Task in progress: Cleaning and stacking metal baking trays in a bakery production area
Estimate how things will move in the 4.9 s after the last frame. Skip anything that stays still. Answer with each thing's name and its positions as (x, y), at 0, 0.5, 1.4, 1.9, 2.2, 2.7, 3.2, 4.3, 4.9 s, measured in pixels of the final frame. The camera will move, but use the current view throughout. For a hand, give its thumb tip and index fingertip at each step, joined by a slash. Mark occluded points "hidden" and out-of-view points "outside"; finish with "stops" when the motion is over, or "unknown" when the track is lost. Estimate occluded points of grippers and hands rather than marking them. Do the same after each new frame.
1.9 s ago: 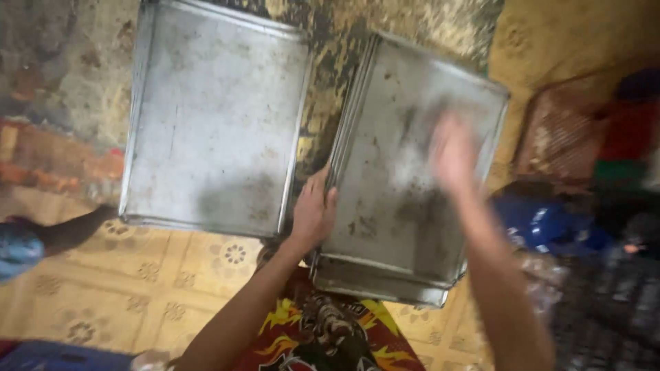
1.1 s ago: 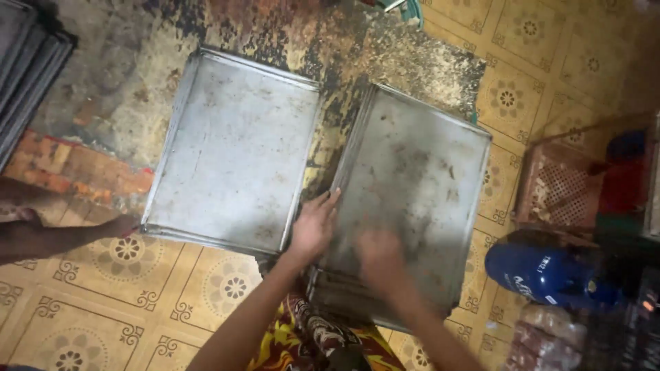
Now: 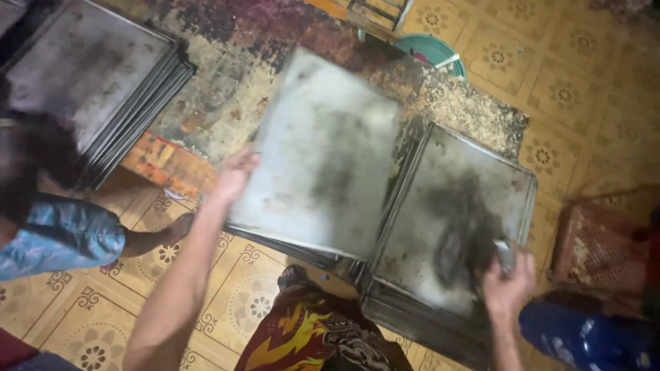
dark cleaning rag: (503, 256) (457, 310) (482, 172) (430, 220) (455, 167) (518, 280) (517, 197) (514, 184) (475, 155)
speckled metal baking tray: (322, 157) (300, 169) (300, 169) (300, 169) (300, 169) (300, 169) (300, 169) hidden hidden
baking tray with black scorch mark: (454, 223) (454, 223) (452, 214) (452, 205) (453, 211) (449, 222) (453, 194) (304, 171) (304, 171)
left hand: (261, 158)/(258, 147) (400, 219)/(400, 198) (398, 208)/(399, 195) (386, 200)/(390, 189) (391, 204)/(393, 189) (418, 218)/(417, 208) (422, 196)/(423, 181) (407, 220)/(406, 205) (397, 204)/(400, 194)
right hand: (500, 255)/(506, 246) (459, 310)/(451, 296) (476, 173)/(475, 172) (418, 221)/(420, 210) (445, 167)/(446, 158) (522, 291)/(528, 272) (513, 198)/(530, 189) (512, 189)/(510, 185) (476, 167)/(479, 156)

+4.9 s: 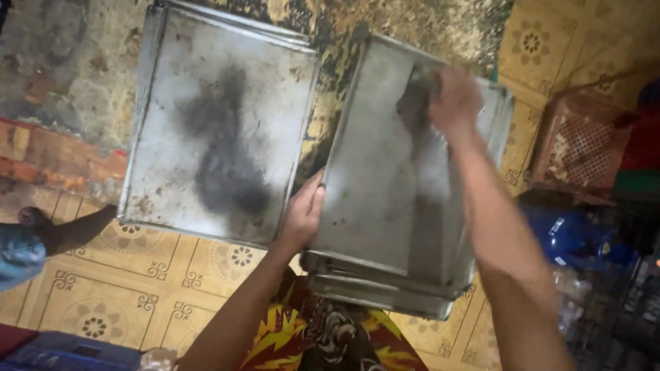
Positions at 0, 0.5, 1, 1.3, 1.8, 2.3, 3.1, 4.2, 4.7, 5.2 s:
dark cleaning rag: (431, 89) (388, 128) (367, 285) (471, 211) (458, 274) (409, 289) (398, 175) (370, 272) (462, 211) (443, 263)
lightly spotted metal baking tray: (396, 163) (410, 168) (399, 166) (457, 149) (236, 130) (213, 133) (213, 133) (213, 133) (213, 133) hidden
smooth clean metal baking tray: hidden hidden hidden (405, 201) (405, 201) (405, 201) (414, 162) (401, 174) (370, 122) (203, 132)
left hand: (322, 189)/(328, 170) (307, 182)/(318, 167) (325, 197)/(328, 186) (392, 243)/(394, 202) (95, 180)/(92, 147) (329, 210)/(329, 187) (320, 194)/(322, 178) (319, 192)/(321, 182) (275, 200)/(274, 162) (209, 182)/(208, 159)
right hand: (433, 106)/(437, 89) (380, 140)/(382, 127) (365, 277)/(355, 271) (478, 211)/(489, 196) (449, 274)/(457, 261) (412, 290)/(407, 271) (403, 173)/(405, 179) (360, 265)/(354, 260) (457, 212)/(472, 191) (443, 275)/(451, 254)

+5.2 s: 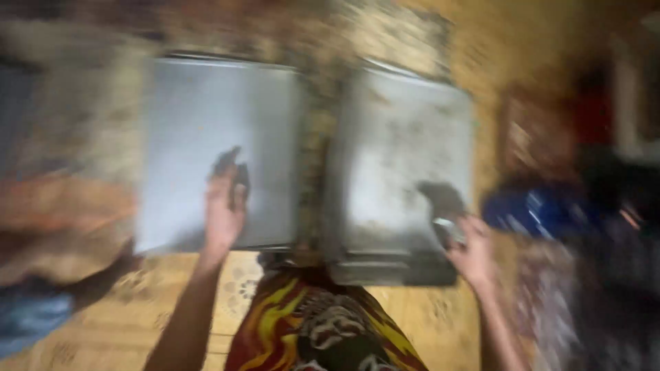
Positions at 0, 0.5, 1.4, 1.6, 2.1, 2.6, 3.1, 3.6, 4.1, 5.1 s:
dark cleaning rag: (448, 231) (466, 169) (388, 197) (378, 173) (382, 230) (456, 154) (450, 227) (458, 175) (399, 223) (376, 141)
brown-stained metal baking tray: (406, 165) (406, 165) (396, 161) (395, 156) (401, 167) (398, 134) (227, 157) stops
lightly spotted metal baking tray: hidden hidden hidden hidden hidden (414, 176) (414, 176) (414, 176) (398, 169) (388, 167)
left hand: (242, 190)/(238, 171) (370, 198)/(367, 182) (328, 175)/(336, 164) (327, 172)/(331, 160) (338, 184)/(339, 174) (356, 197)/(353, 156) (196, 195)/(189, 171) (361, 200)/(351, 178) (339, 193)/(334, 180) (327, 180)/(328, 169)
right hand: (449, 242)/(453, 222) (458, 166)/(457, 159) (388, 188)/(386, 183) (369, 189)/(368, 175) (381, 227)/(369, 222) (458, 157)/(460, 139) (455, 241)/(458, 223) (453, 167)/(450, 157) (402, 215)/(394, 212) (367, 136)/(366, 135)

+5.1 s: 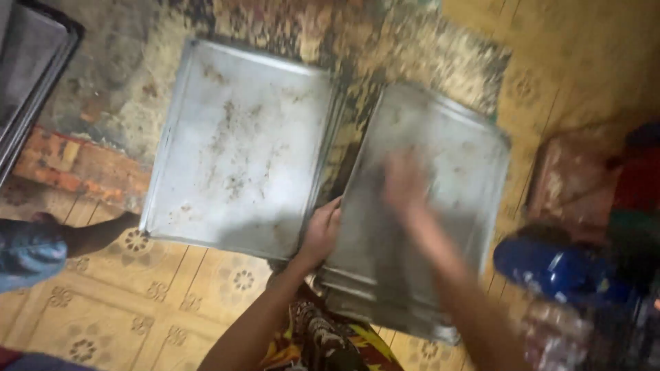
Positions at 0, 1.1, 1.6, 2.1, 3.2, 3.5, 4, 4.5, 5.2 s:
dark cleaning rag: (402, 173) (460, 278) (468, 254) (402, 298) (392, 201) (447, 282) (454, 263) (448, 297) (463, 235)
lightly spotted metal baking tray: (410, 198) (257, 155) (250, 152) (250, 152) (250, 152) (250, 152) (250, 152) hidden hidden
grease-spotted metal baking tray: hidden (420, 206) (420, 206) (415, 196) (413, 202) (414, 200) (296, 145) (242, 150) (242, 150)
left hand: (341, 205)/(345, 192) (176, 188)/(174, 156) (358, 229)/(356, 207) (351, 214)/(351, 202) (341, 207)/(346, 197) (359, 218)/(358, 208) (199, 209)/(199, 184) (342, 233)/(338, 207) (376, 234)/(373, 210)
right hand: (393, 167)/(393, 165) (459, 281)/(464, 266) (461, 263)/(457, 249) (407, 285)/(410, 285) (385, 192)/(386, 189) (431, 280)/(428, 269) (448, 257)/(458, 245) (449, 308)/(451, 286) (455, 227)/(452, 230)

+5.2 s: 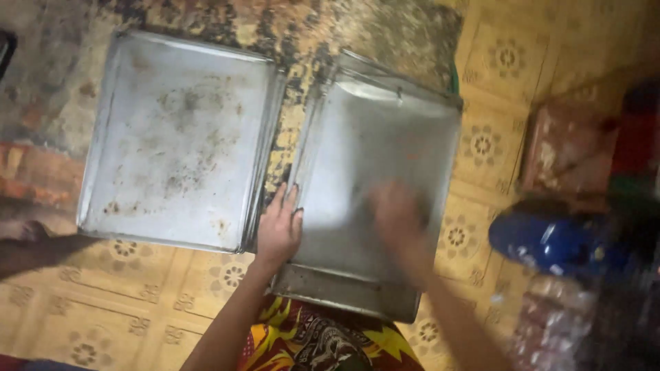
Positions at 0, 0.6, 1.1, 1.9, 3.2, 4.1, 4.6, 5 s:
dark cleaning rag: (390, 204) (324, 254) (368, 128) (385, 176) (429, 160) (318, 256) (315, 244) (400, 138)
metal baking tray with bent rim: (375, 181) (375, 181) (375, 181) (383, 142) (174, 140) stops
left hand: (302, 212)/(297, 187) (285, 206)/(281, 178) (286, 209)/(289, 182) (297, 210)/(294, 171) (294, 216)/(295, 192) (261, 199)/(269, 178) (269, 202)/(273, 180) (286, 208)/(291, 187)
right hand: (381, 197)/(380, 201) (324, 245)/(319, 239) (362, 126)/(363, 122) (383, 174)/(391, 155) (417, 175)/(416, 161) (303, 251)/(308, 241) (319, 244)/(304, 228) (392, 155)/(393, 132)

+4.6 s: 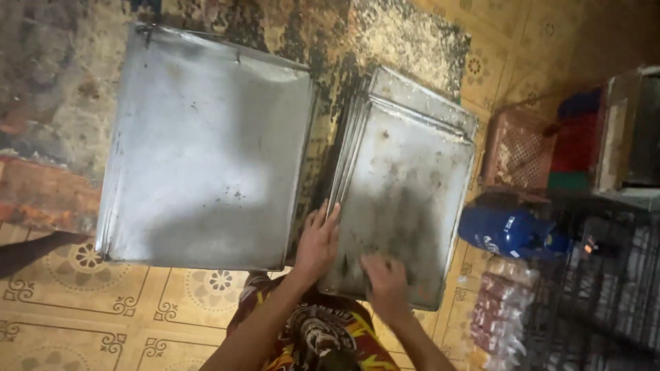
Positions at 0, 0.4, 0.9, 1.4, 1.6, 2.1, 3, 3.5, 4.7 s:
dark cleaning rag: (377, 270) (440, 166) (463, 270) (430, 244) (431, 275) (417, 305) (433, 158) (397, 175) (408, 144)
dark-speckled metal baking tray: (398, 204) (398, 204) (399, 214) (281, 148) (216, 169) (219, 163) stops
left hand: (336, 232)/(338, 210) (352, 237)/(354, 215) (367, 236)/(359, 223) (197, 200)/(195, 170) (119, 198)/(121, 177) (340, 240)/(337, 219) (335, 236)/(330, 214) (325, 232)/(323, 208) (334, 232)/(330, 208)
right hand: (381, 269)/(366, 254) (432, 181)/(433, 160) (463, 274)/(469, 261) (427, 251)/(439, 232) (429, 279)/(435, 264) (417, 307)/(412, 288) (433, 174)/(435, 159) (387, 204)/(389, 191) (401, 158)/(403, 142)

